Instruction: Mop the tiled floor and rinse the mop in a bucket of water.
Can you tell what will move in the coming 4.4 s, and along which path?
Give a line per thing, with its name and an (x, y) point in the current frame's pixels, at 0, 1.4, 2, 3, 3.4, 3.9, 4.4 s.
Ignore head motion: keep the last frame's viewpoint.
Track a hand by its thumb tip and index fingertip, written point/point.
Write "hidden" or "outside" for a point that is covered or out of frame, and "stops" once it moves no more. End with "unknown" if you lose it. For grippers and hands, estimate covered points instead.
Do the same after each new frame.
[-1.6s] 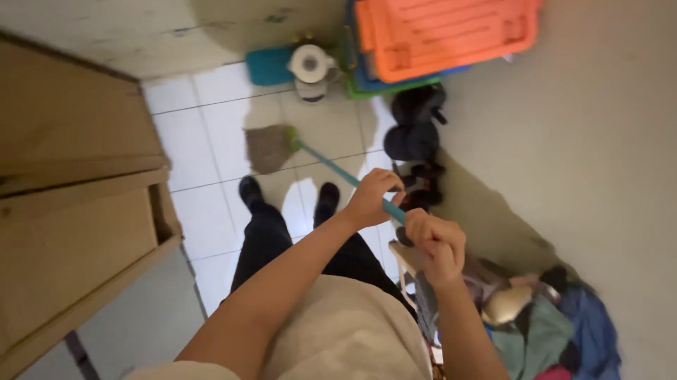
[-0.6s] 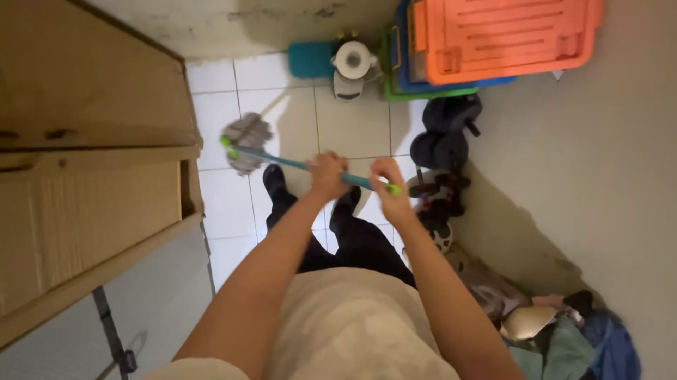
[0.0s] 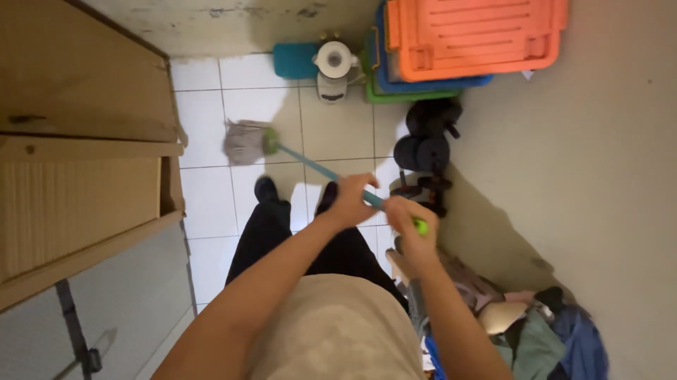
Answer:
string mop with teal handle: (320, 169) (249, 280) (251, 289) (379, 300) (335, 300) (239, 300) (381, 321)
left hand: (384, 205)/(376, 190) (319, 302)/(307, 293) (316, 310)/(300, 308) (398, 316)/(378, 315) (370, 323)/(359, 322) (299, 303)/(286, 307) (393, 355)/(386, 350)
right hand: (395, 206)/(388, 214) (306, 356)/(310, 367) (286, 379)/outside (349, 376)/outside outside (297, 368)/(307, 375) outside

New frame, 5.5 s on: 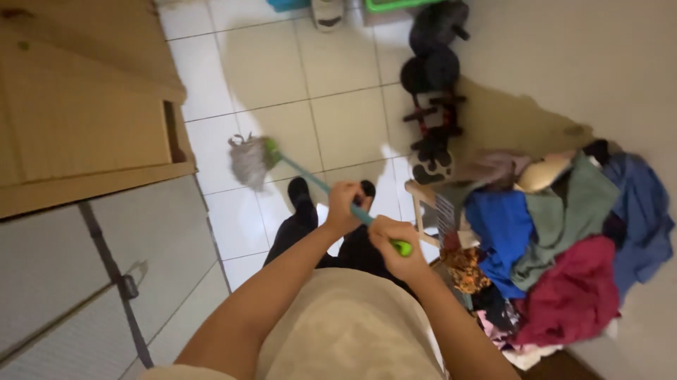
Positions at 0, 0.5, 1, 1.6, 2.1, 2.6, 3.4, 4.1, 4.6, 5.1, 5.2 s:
string mop with teal handle: (314, 180) (419, 183) (285, 179) (335, 176) (394, 173) (261, 181) (389, 154) (241, 148) (350, 121) (378, 129) (348, 134)
left hand: (367, 199)/(359, 200) (442, 222)/(424, 219) (348, 190)/(333, 198) (394, 201)/(380, 200) (418, 213)/(411, 205) (321, 195)/(309, 198) (413, 185)/(395, 189) (298, 165)/(287, 170) (389, 150)/(371, 156) (407, 168)/(403, 167) (384, 169)/(381, 168)
right hand: (373, 239)/(380, 246) (411, 244)/(427, 257) (353, 208)/(368, 214) (386, 234)/(395, 241) (398, 215)/(412, 232) (312, 211)/(333, 216) (363, 213)/(380, 228) (295, 189)/(309, 192) (356, 199)/(374, 203) (408, 196)/(428, 197) (393, 195)/(410, 196)

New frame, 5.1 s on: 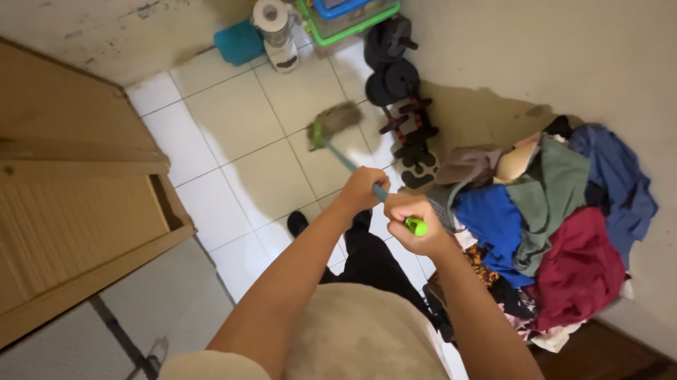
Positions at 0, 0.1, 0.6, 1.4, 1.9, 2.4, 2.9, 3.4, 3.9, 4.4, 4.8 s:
string mop with teal handle: (349, 165) (323, 175) (271, 214) (345, 204) (258, 250) (389, 208) (367, 216) (230, 239) (320, 221) (421, 233) (420, 192)
left hand: (387, 190)/(383, 190) (366, 195)/(363, 195) (327, 216)/(316, 220) (384, 221)/(371, 230) (308, 238)/(302, 243) (427, 228)/(404, 231) (404, 235)/(390, 239) (289, 232)/(277, 225) (386, 251)/(375, 233) (440, 286)/(431, 277) (432, 262)/(438, 237)
right hand: (390, 223)/(408, 221) (377, 225)/(393, 223) (335, 253)/(349, 251) (384, 270)/(400, 266) (321, 263)/(327, 263) (413, 272)/(428, 277) (404, 276)/(423, 278) (301, 279)/(303, 270) (392, 280)/(383, 254) (459, 323)/(461, 305) (443, 274)/(448, 259)

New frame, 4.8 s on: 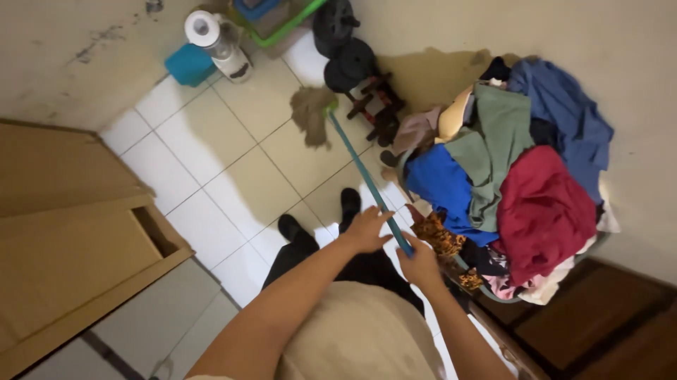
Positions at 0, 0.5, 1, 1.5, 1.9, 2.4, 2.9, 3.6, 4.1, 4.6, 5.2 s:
string mop with teal handle: (363, 170) (347, 130) (344, 138) (338, 116) (362, 149) (325, 122) (309, 159) (306, 351) (287, 347) (391, 305) (322, 333)
left hand: (390, 238)/(393, 212) (365, 204)/(367, 181) (362, 177)/(365, 173) (347, 187)/(349, 152) (379, 202)/(385, 182) (374, 213)/(371, 195) (353, 259)/(349, 244) (349, 344)/(333, 315) (334, 313)/(327, 309) (429, 302)/(415, 301) (368, 313)/(354, 328)
right hand: (398, 248)/(402, 232) (370, 202)/(368, 183) (369, 193)/(366, 181) (356, 178)/(353, 165) (412, 241)/(407, 202) (367, 184)/(364, 163) (349, 174)/(347, 180) (371, 338)/(382, 354) (341, 346)/(347, 359) outside outside

